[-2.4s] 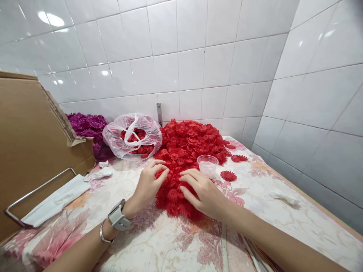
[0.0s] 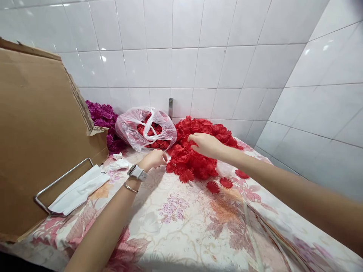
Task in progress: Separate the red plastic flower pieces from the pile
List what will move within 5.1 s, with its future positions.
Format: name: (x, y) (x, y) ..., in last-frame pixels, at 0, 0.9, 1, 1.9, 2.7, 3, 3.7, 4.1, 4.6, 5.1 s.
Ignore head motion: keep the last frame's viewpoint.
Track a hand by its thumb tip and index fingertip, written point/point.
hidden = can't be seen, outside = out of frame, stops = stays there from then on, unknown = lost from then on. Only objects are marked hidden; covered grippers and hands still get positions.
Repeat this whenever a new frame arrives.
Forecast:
pile of red plastic flower pieces: (199, 148) (209, 145) stops
small stack of red flower pieces: hidden hidden hidden hidden hidden (163, 144) (208, 167) (209, 170) (212, 173) (199, 173)
left hand: (168, 165)/(167, 165) (158, 147)/(157, 144) (160, 149)/(159, 146) (158, 140)/(156, 137) unknown
right hand: (189, 149)/(188, 144) (205, 185)/(199, 190) (204, 187)/(199, 192) (201, 193)/(199, 197) (201, 194)/(200, 200) (201, 194)/(201, 200) (215, 166)/(214, 167) (220, 158)/(219, 164) (222, 155)/(226, 169) (225, 158)/(223, 166)

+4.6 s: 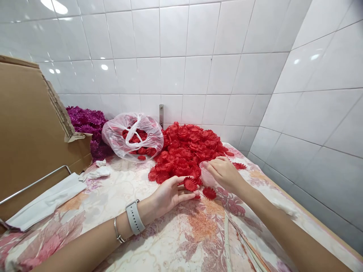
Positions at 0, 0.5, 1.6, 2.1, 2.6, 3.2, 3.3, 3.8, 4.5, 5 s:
small stack of red flower pieces: (190, 184) (177, 183) (173, 173) (169, 177) (170, 178) (169, 180) (166, 179) (166, 179) (174, 181) (169, 179)
left hand: (183, 179)/(191, 179) (177, 169)/(181, 189) (170, 165)/(179, 166) (169, 164)/(167, 184) (174, 169)/(172, 181) (170, 165)/(172, 184) (169, 167)/(169, 184) (170, 165)/(168, 182) (175, 170)/(187, 176) (171, 167)/(174, 183)

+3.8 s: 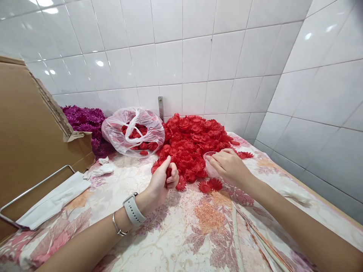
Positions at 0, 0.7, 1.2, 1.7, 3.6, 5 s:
small stack of red flower pieces: (168, 172) (178, 174) (172, 172) (180, 180) (179, 183) (193, 176)
left hand: (172, 158)/(171, 176) (178, 162)/(191, 168) (174, 161)/(178, 177) (179, 168)/(189, 168) (182, 170)/(185, 169) (190, 169)/(199, 180)
right hand: (208, 158)/(211, 168) (213, 153)/(210, 163) (210, 157)/(207, 165) (197, 183)/(183, 183) (189, 188)/(181, 190) (195, 171)/(191, 171)

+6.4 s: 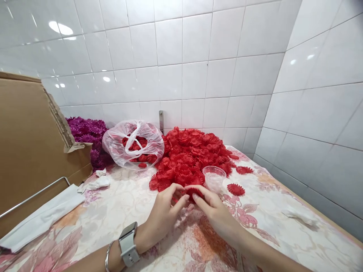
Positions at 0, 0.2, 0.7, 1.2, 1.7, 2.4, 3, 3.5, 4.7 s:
small stack of red flower pieces: (192, 195) (193, 195) (192, 198) (193, 198) (193, 198) (196, 202) (197, 201) (197, 198) (196, 195)
left hand: (187, 195)/(188, 195) (189, 198)/(191, 199) (187, 198)/(189, 202) (190, 200)/(188, 199) (188, 198)/(189, 201) (189, 197)/(190, 200) (194, 202)/(191, 197) (191, 198)/(189, 204) (177, 194)/(180, 191)
right hand: (191, 193)/(184, 190) (192, 197)/(183, 195) (190, 199)/(182, 195) (188, 197)/(187, 204) (186, 197)/(188, 204) (187, 198)/(188, 205) (188, 194)/(193, 209) (187, 193)/(196, 208) (190, 194)/(190, 199)

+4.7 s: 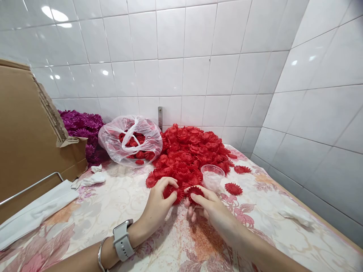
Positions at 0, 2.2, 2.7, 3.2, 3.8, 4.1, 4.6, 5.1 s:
right hand: (188, 193)/(188, 199) (194, 201)/(192, 202) (194, 201)/(192, 202) (193, 198)/(189, 197) (188, 193)/(188, 201) (189, 193)/(191, 204) (187, 195)/(187, 201) (188, 194)/(192, 206)

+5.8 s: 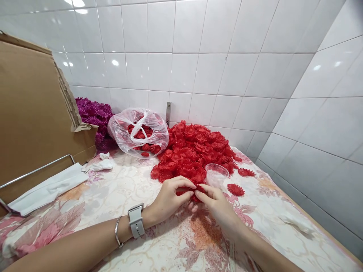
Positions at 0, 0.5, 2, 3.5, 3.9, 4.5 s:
right hand: (191, 189)/(190, 195) (192, 187)/(195, 198) (191, 189)/(195, 200) (195, 180)/(204, 196) unknown

